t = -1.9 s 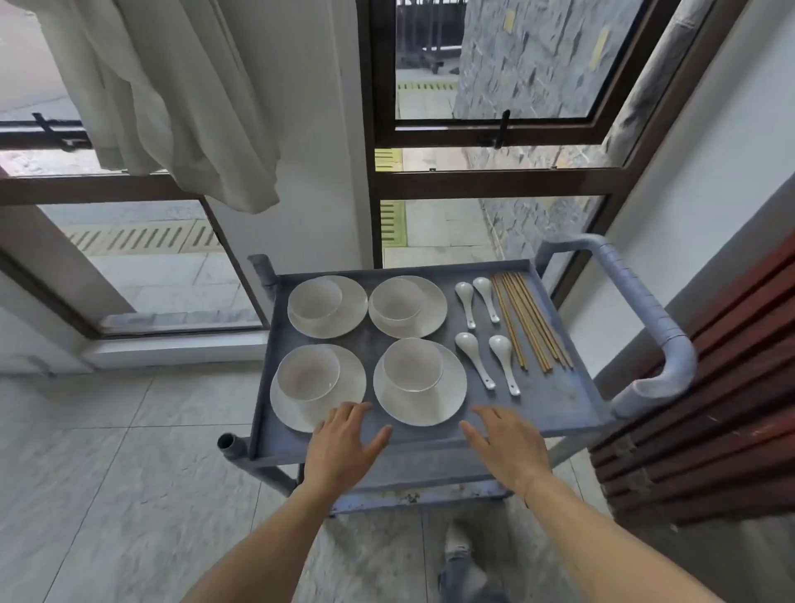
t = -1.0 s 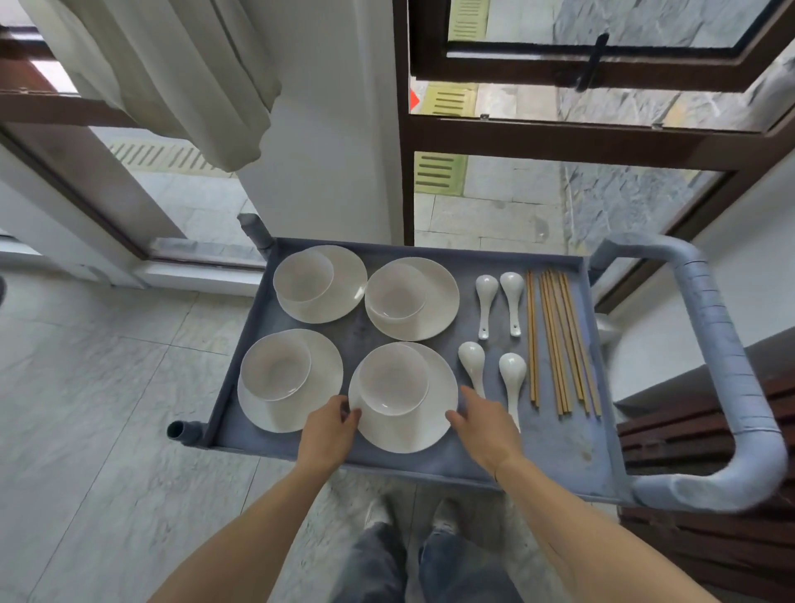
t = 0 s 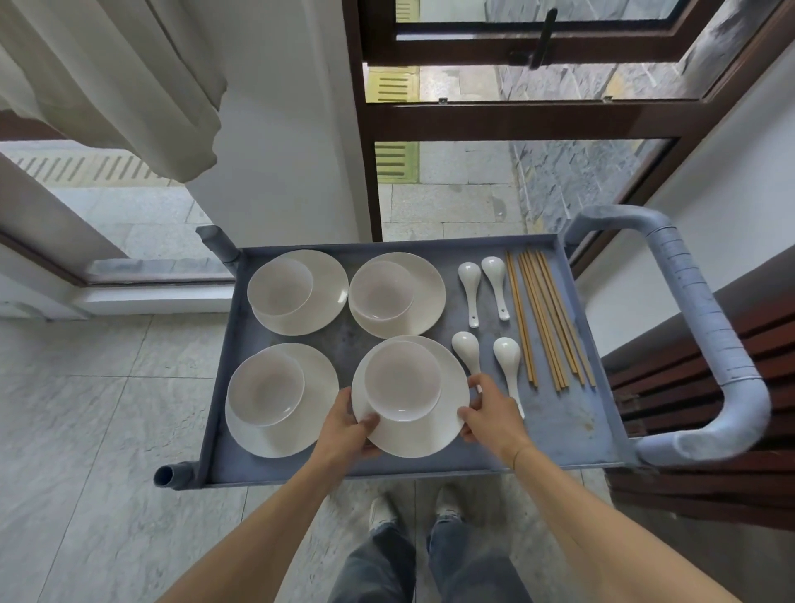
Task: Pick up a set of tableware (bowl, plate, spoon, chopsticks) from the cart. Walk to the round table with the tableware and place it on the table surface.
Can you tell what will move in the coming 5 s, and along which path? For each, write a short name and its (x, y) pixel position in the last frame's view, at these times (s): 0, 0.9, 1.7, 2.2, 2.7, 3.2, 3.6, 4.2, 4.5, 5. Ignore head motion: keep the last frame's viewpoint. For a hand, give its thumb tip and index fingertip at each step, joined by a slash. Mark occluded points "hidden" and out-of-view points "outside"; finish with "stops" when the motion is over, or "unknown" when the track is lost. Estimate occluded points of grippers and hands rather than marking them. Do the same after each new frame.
white plate: (411, 397) (401, 386) (412, 358) (410, 354) (404, 353) (339, 380) (261, 489) outside outside hidden
white bowl: (401, 382) (389, 368) (399, 341) (397, 339) (391, 333) (316, 363) (222, 489) outside hidden hidden
white ceramic spoon: (468, 354) (463, 349) (521, 305) (505, 310) (514, 291) (428, 310) (321, 351) outside outside hidden
pair of wooden chopsticks: (520, 318) (520, 318) (522, 313) (522, 311) (506, 288) (405, 314) (317, 388) outside outside hidden
left hand: (378, 413)/(367, 392) (370, 402)/(361, 383) (382, 376)/(372, 355) (379, 372)/(368, 352) (369, 372)/(361, 350) (302, 415)/(283, 386) (215, 556)/(195, 535) outside outside unknown
right hand: (462, 409)/(463, 382) (469, 372)/(478, 371) (525, 324)/(535, 329) (516, 319)/(529, 324) (509, 310)/(509, 316) (391, 342)/(395, 343) (302, 423)/(306, 420) outside outside unknown

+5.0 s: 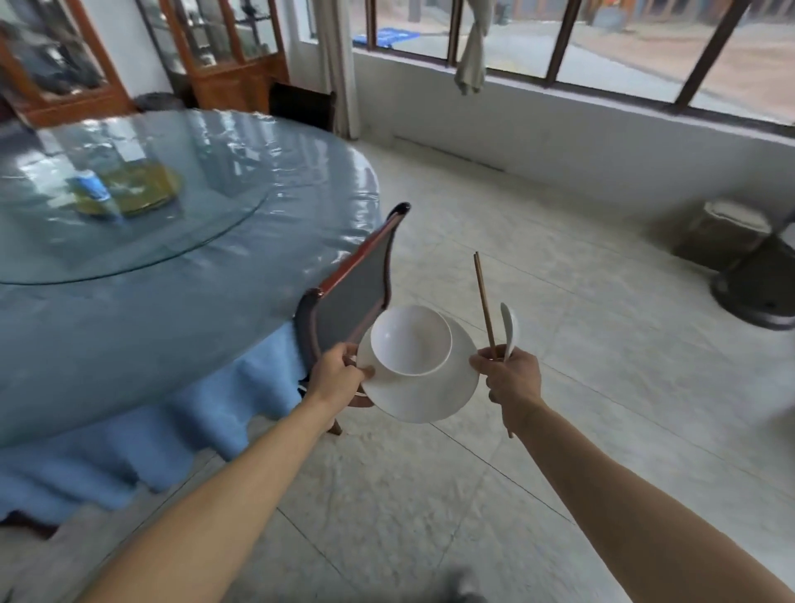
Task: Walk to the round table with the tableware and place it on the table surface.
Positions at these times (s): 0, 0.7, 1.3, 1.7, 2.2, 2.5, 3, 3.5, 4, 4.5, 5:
white plate: (419, 367) (371, 257) (332, 222) (300, 225) (294, 244) (301, 249) stops
white bowl: (411, 341) (360, 240) (320, 212) (289, 219) (284, 241) (291, 247) (293, 251) (292, 244) stops
white ceramic spoon: (509, 329) (423, 213) (368, 183) (326, 190) (310, 213) (314, 222) (316, 226) (314, 214) (304, 230) (294, 238) (296, 246)
pair of wooden chopsticks: (492, 343) (415, 224) (361, 190) (320, 195) (304, 212) (310, 219) (313, 223) (316, 209) (300, 214) (307, 204) (305, 213)
left hand: (367, 367)/(365, 351) (334, 272)/(332, 262) (299, 238)/(300, 235) (266, 239)/(271, 241) (267, 260)/(270, 263) (276, 265)/(277, 270) (277, 267)/(279, 273) (285, 243)/(286, 242) (313, 224)/(319, 227) (306, 236)/(312, 233) (314, 240)/(319, 240)
right hand: (471, 359)/(477, 356) (407, 241)/(409, 238) (357, 206)/(360, 202) (322, 211)/(323, 209) (311, 229)/(311, 225) (317, 235)/(318, 232) (319, 237)/(321, 237) (317, 217)/(320, 224) (315, 230)/(315, 225) (310, 228)/(313, 227) (310, 236)/(311, 234)

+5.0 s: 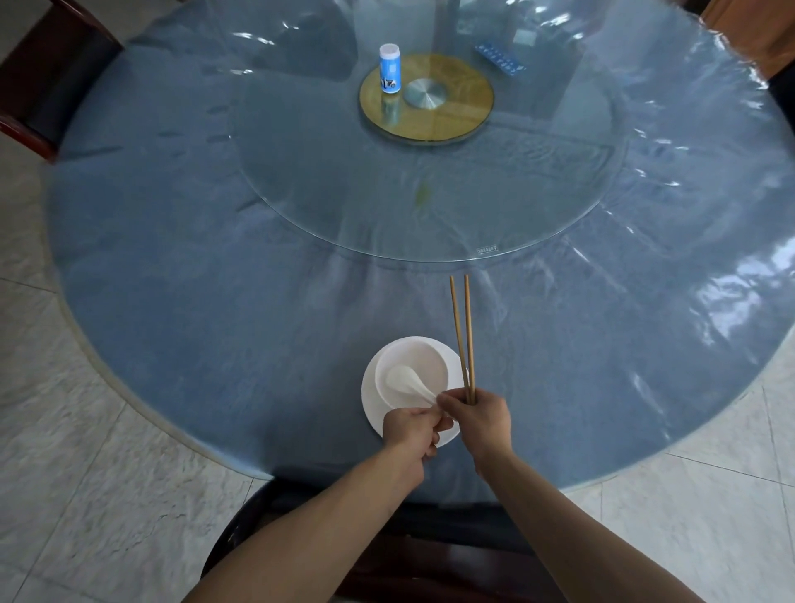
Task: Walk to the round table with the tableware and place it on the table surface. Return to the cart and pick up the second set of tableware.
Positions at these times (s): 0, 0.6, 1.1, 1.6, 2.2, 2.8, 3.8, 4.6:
pair of wooden chopsticks: (468, 373) (469, 370) (491, 408) (453, 408) (450, 407) (448, 401) (449, 418) hidden
left hand: (439, 408)/(445, 416) (443, 408)/(450, 417) (459, 462)/(453, 483) (457, 473)/(456, 487) (456, 467)/(444, 469) (451, 466)/(443, 472) (388, 461)/(380, 449) outside
right hand: (440, 398)/(441, 402) (441, 385)/(446, 392) (483, 406)/(473, 422) (449, 425)/(440, 438) (447, 446)/(444, 450) (446, 439)/(450, 442) (421, 464)/(422, 457) outside

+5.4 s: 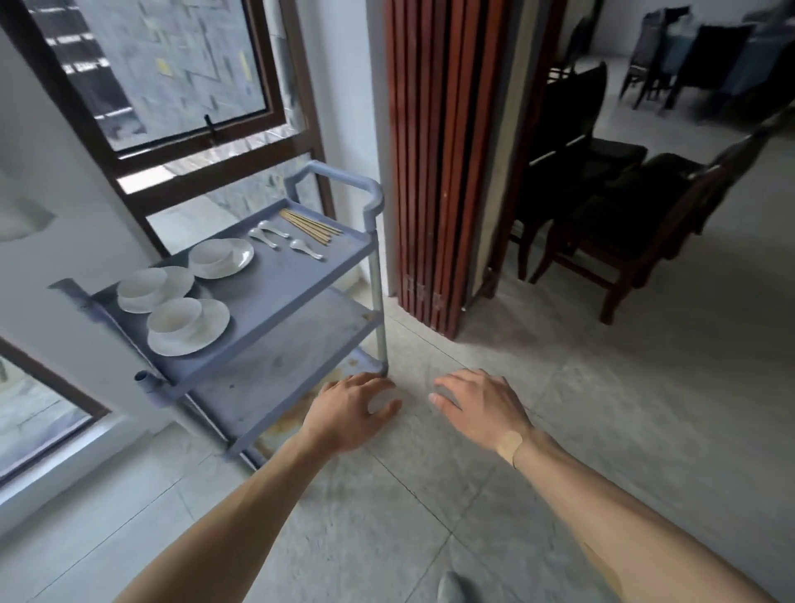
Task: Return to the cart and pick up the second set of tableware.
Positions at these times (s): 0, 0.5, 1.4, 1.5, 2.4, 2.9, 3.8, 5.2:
white plate: (189, 327) (189, 327) (189, 327) (189, 327) (189, 327) (194, 329) (256, 271) (268, 265)
white bowl: (175, 320) (175, 320) (175, 320) (175, 320) (175, 320) (182, 326) (246, 264) (257, 262)
left hand: (400, 396)/(396, 380) (344, 335)/(339, 334) (225, 303)/(222, 306) (218, 304)/(215, 307) (178, 348)/(178, 358) (182, 356)/(169, 361) (242, 288)/(228, 286) (256, 277)/(243, 278)
right hand: (431, 390)/(433, 378) (369, 326)/(369, 321) (240, 296)/(241, 296) (235, 295)/(235, 295) (220, 303)/(214, 297) (227, 318)/(215, 307) (286, 269)/(279, 254) (305, 247)/(310, 246)

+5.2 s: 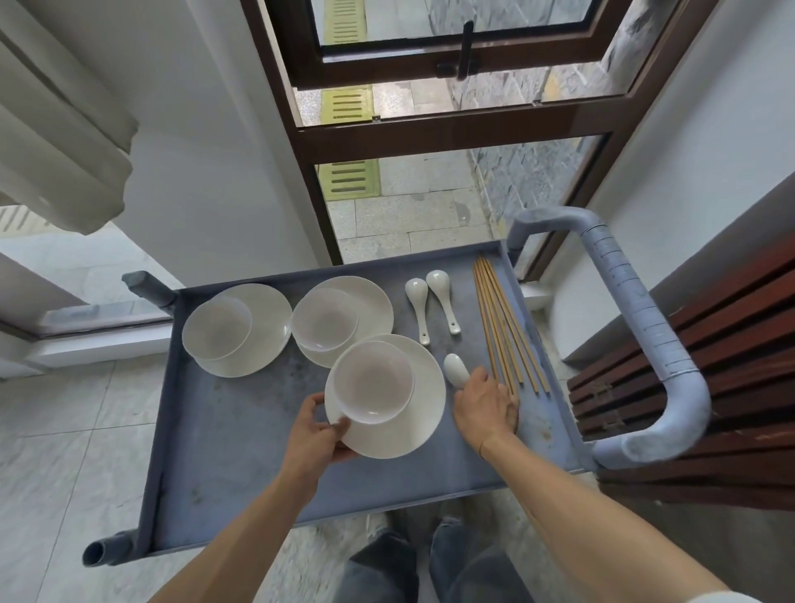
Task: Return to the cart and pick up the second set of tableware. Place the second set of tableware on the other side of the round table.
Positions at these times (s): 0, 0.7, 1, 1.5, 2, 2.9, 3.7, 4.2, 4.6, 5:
white plate: (385, 397) (387, 383) (389, 377) (386, 374) (381, 369) (242, 521) outside hidden hidden hidden
white bowl: (373, 382) (376, 368) (376, 363) (373, 358) (367, 353) (211, 523) outside hidden hidden hidden
white ceramic spoon: (458, 374) (488, 345) (481, 334) (472, 342) (465, 328) (289, 406) outside hidden hidden hidden
pair of wooden chopsticks: (497, 331) (497, 331) (496, 325) (482, 329) (456, 320) (266, 405) outside hidden hidden hidden
left hand: (352, 417)/(337, 398) (354, 400)/(341, 381) (356, 394)/(343, 376) (352, 390)/(339, 373) (340, 389)/(328, 367) (206, 597)/(185, 595) outside unknown
right hand: (465, 385)/(476, 382) (495, 361)/(506, 360) (493, 352)/(502, 350) (487, 349)/(493, 342) (447, 331)/(448, 349) (277, 449)/(293, 452) outside unknown

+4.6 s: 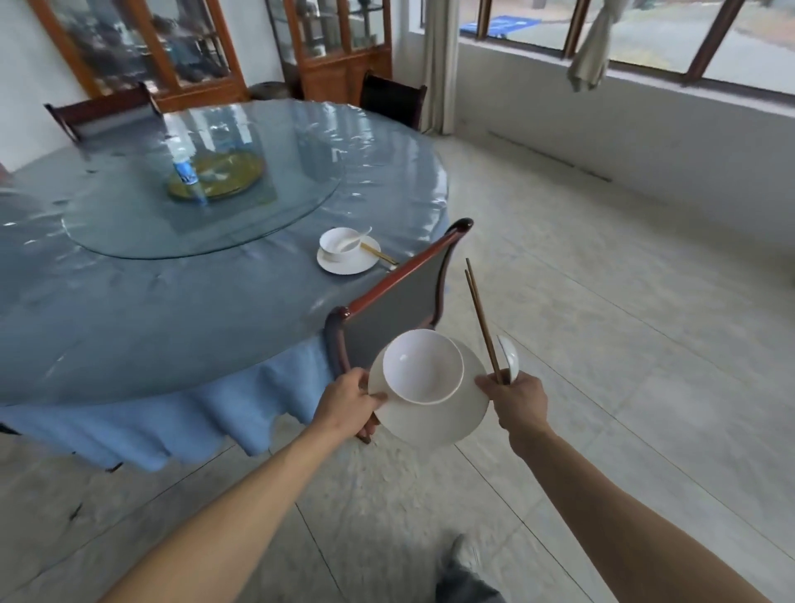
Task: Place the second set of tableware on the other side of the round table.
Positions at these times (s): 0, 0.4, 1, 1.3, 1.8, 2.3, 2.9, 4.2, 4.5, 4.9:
white plate: (429, 390) (471, 322) (507, 238) (510, 207) (522, 176) (532, 144) (497, 114) (447, 70) (418, 67) (385, 71)
white bowl: (422, 367) (463, 304) (502, 224) (508, 195) (519, 166) (527, 136) (493, 108) (441, 64) (413, 62) (378, 68)
white ceramic spoon: (509, 358) (537, 291) (565, 218) (564, 190) (567, 160) (569, 127) (527, 99) (460, 53) (428, 50) (386, 54)
pair of wooden chopsticks: (492, 353) (526, 284) (554, 211) (554, 185) (558, 154) (561, 122) (521, 94) (457, 48) (426, 45) (384, 49)
left hand: (385, 391)/(379, 385) (431, 322)/(427, 321) (473, 235)/(471, 236) (477, 207)/(476, 207) (494, 174)/(493, 175) (505, 146)/(505, 146) (475, 116)/(475, 115) (432, 73)/(432, 75) (406, 72)/(408, 74) (378, 80)/(380, 80)
right hand: (481, 373)/(486, 381) (516, 305)/(522, 312) (545, 229)/(548, 235) (544, 204)/(547, 207) (550, 169)/(554, 171) (555, 139)/(559, 141) (516, 109)/(519, 110) (455, 62)/(458, 62) (426, 59)/(429, 60) (387, 62)/(389, 63)

